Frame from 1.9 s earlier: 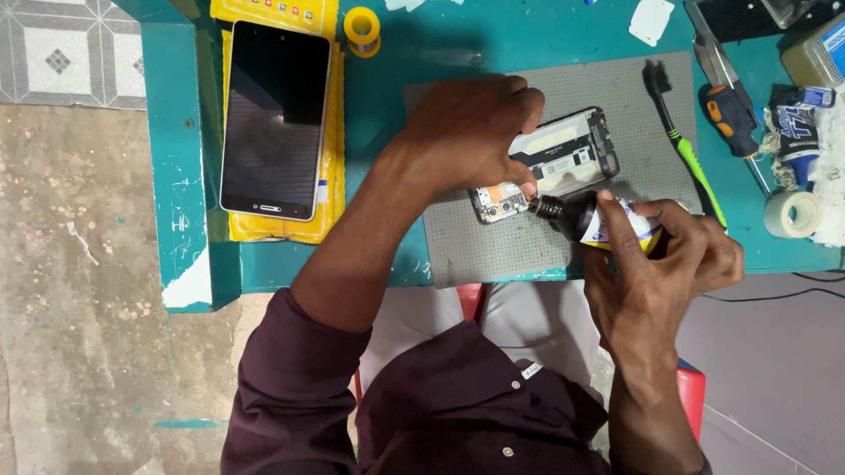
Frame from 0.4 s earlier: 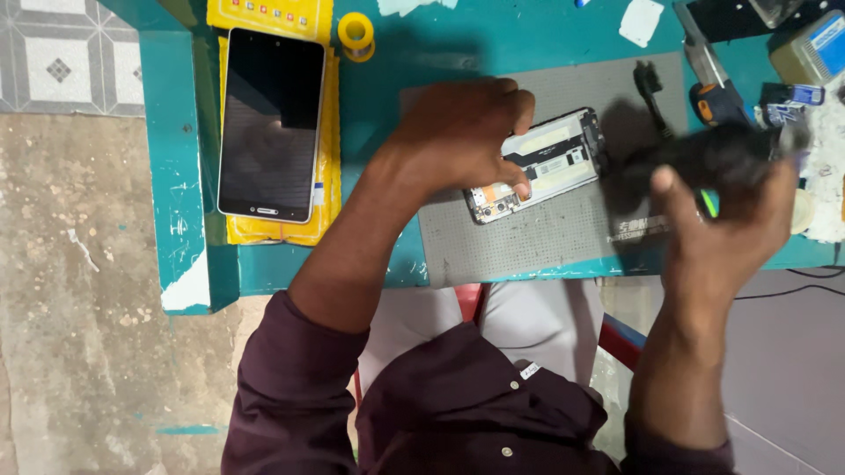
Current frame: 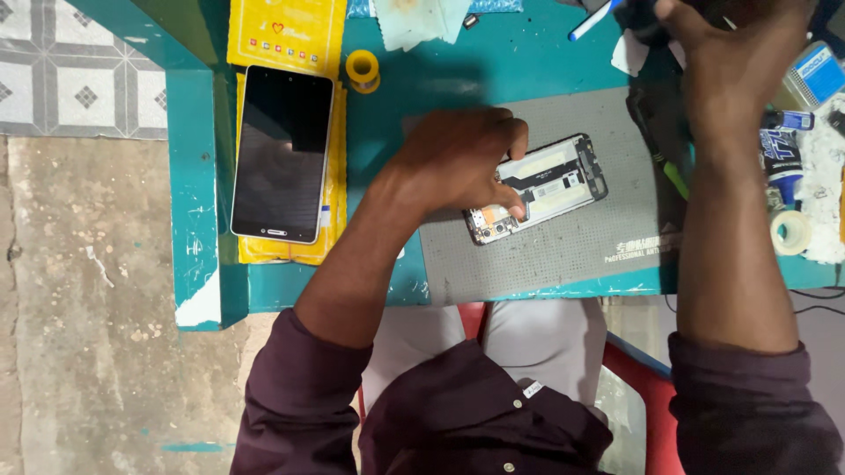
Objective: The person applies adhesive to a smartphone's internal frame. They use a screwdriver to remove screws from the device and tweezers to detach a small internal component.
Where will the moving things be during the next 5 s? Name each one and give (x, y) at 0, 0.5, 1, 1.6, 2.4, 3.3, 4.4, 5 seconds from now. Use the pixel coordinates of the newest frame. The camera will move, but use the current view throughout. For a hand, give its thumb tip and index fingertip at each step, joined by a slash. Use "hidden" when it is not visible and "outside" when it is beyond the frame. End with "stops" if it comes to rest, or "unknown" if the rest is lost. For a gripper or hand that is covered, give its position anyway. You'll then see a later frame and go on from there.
opened smartphone frame: (535, 189) (537, 192) (536, 193) (533, 197) (533, 199) (536, 199) (518, 184) (520, 186)
dark bottle with white and yellow label: (673, 13) (657, 31) (657, 31) hidden hidden hidden hidden hidden
black and green toothbrush: (664, 161) (662, 173) (640, 218) (613, 274) (589, 272) (621, 289) (662, 201) (634, 172)
left hand: (515, 215)/(507, 157) (519, 215)/(510, 158) (522, 216)/(515, 159) (522, 226)/(509, 164) (526, 224)/(514, 141) (528, 224)/(505, 162) (541, 205)/(489, 182) (537, 200)/(490, 168)
right hand: (663, 18)/outside (628, 186)/(653, 166) (667, 205)/(663, 193) (561, 257)/(563, 232) (547, 258)/(545, 234) (589, 261)/(586, 239) (595, 209)/(594, 187) (569, 189)/(570, 178)

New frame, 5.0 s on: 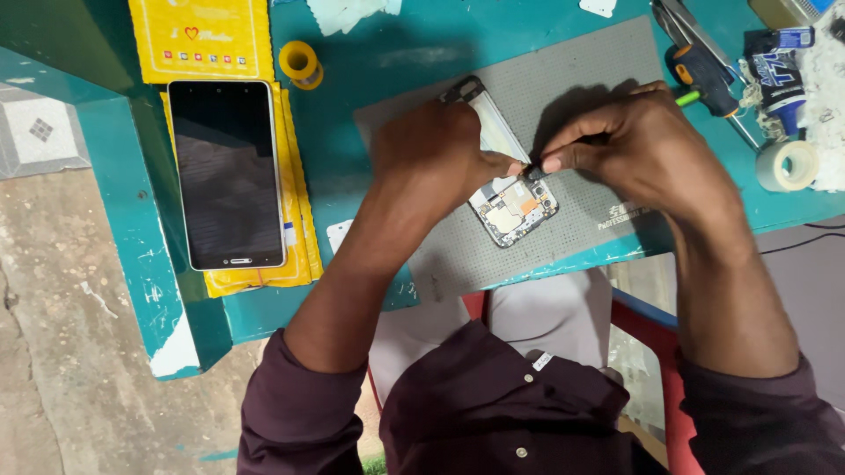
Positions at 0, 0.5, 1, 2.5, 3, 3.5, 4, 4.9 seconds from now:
right hand: (544, 160)/(545, 147) (546, 164)/(547, 152) (535, 185)/(536, 168) (554, 159)/(547, 151) (543, 181)/(540, 171) (539, 175)/(538, 159) (535, 173)/(535, 165) (539, 188)/(533, 184)

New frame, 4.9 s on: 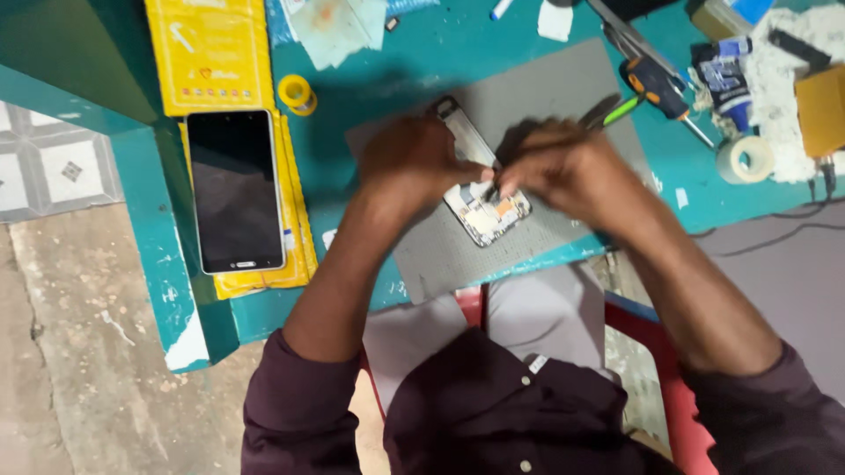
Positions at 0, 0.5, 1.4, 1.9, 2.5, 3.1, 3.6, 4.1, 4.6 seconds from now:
black and green toothbrush: (570, 142) (588, 137) (573, 135) (583, 137) (635, 103) (623, 100) stops
right hand: (511, 189)/(504, 185) (534, 157)/(533, 153) (511, 176)/(511, 168) (520, 174)/(522, 170) (564, 111)/(565, 98) (522, 170)/(499, 166) (525, 179)/(500, 180) (513, 207)/(495, 180) (540, 191)/(506, 179)

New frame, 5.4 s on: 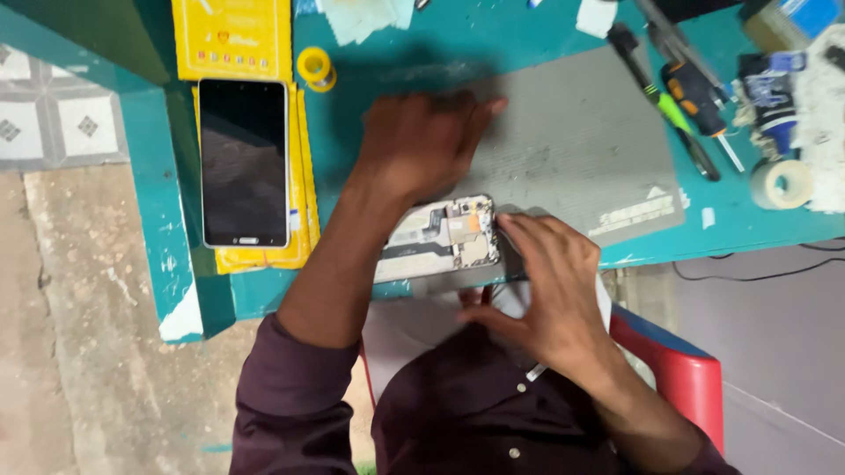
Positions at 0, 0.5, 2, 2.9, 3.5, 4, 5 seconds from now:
opened smartphone frame: (425, 240) (511, 214) (548, 152) (543, 155) (483, 180) (475, 186) (474, 183)
black and orange screwdriver: (697, 102) (697, 102) (697, 102) (697, 102) (697, 102) (697, 102) (675, 84)
left hand: (493, 107)/(459, 125) (487, 113)/(460, 132) (481, 187)/(485, 96) (484, 187)/(488, 103) (506, 239)/(513, 140) (494, 239)/(522, 163) (494, 233)/(524, 162)
right hand: (469, 300)/(516, 208) (526, 185)/(572, 131) (527, 201)/(526, 179) (517, 206)/(515, 184) (543, 245)/(564, 195) (541, 242)/(553, 193) (691, 112)/(705, 88)

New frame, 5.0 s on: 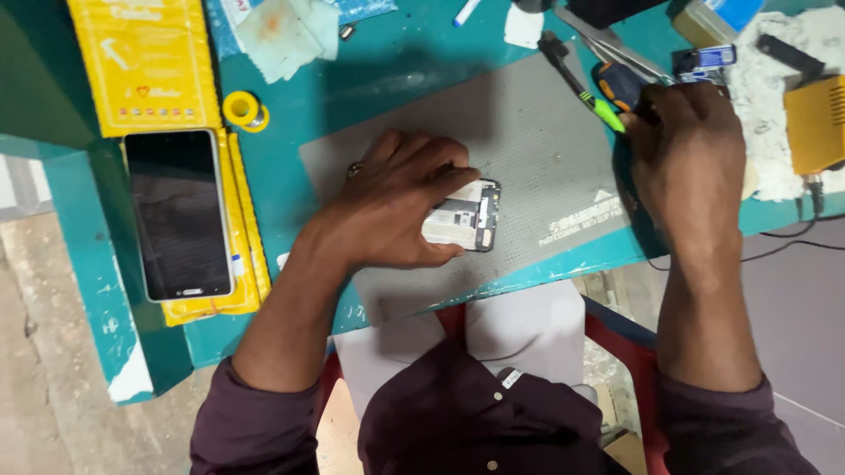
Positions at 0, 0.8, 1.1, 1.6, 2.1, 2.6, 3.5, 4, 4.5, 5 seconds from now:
black and orange screwdriver: (623, 90) (584, 157) (569, 165) (532, 173) (503, 186) (512, 185) (511, 166) (521, 168) stops
left hand: (450, 254)/(473, 181) (452, 261)/(475, 178) (451, 259)/(473, 176) (450, 257)/(471, 175) (449, 255)/(474, 178) (448, 257)/(475, 177) (452, 262)/(468, 177) (445, 276)/(461, 176) stops
right hand: (639, 119)/(651, 95) (546, 176)/(681, 104) (542, 182)/(637, 142) (516, 195)/(580, 151) (512, 200)/(514, 162) (514, 205)/(537, 168) (511, 204)/(533, 133) (501, 201)/(552, 134) (499, 222)/(539, 143) (494, 214)/(547, 151)

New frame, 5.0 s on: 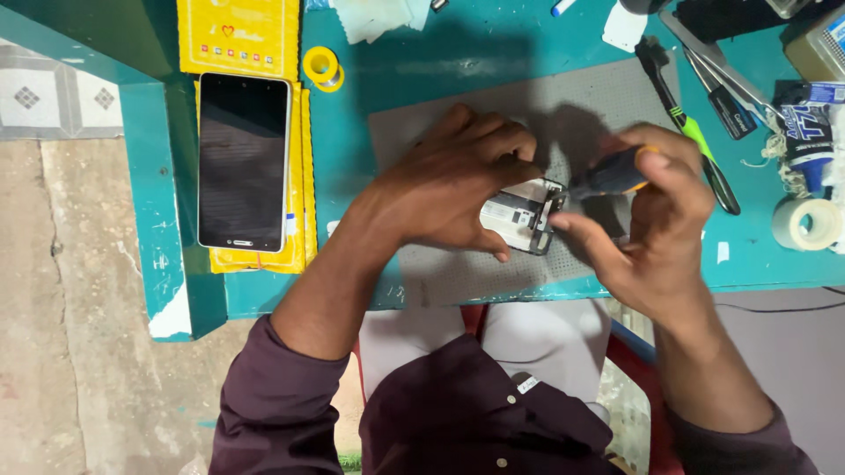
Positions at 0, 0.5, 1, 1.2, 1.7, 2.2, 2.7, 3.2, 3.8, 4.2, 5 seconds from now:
black and orange screwdriver: (610, 175) (609, 178) (602, 176) (598, 174) (615, 174) (653, 169) (630, 186) (625, 189) (611, 197) (593, 212) (616, 186)
left hand: (494, 266)/(530, 180) (497, 267)/(534, 186) (506, 263)/(538, 184) (502, 262)/(529, 182) (503, 262)/(533, 182) (516, 206)/(544, 187) (524, 214)/(537, 198) (522, 214)/(537, 197) (523, 213)/(541, 195) (523, 210)/(539, 196) (437, 89)/(479, 60)
right hand: (560, 215)/(649, 157) (584, 210)/(653, 160) (565, 222)/(645, 160) (581, 206)/(643, 157) (558, 208)/(654, 151) (596, 199)/(703, 154) (583, 214)/(669, 158) (579, 218)/(662, 162) (594, 207)/(640, 174) (579, 217)/(612, 199) (572, 213)/(654, 162)

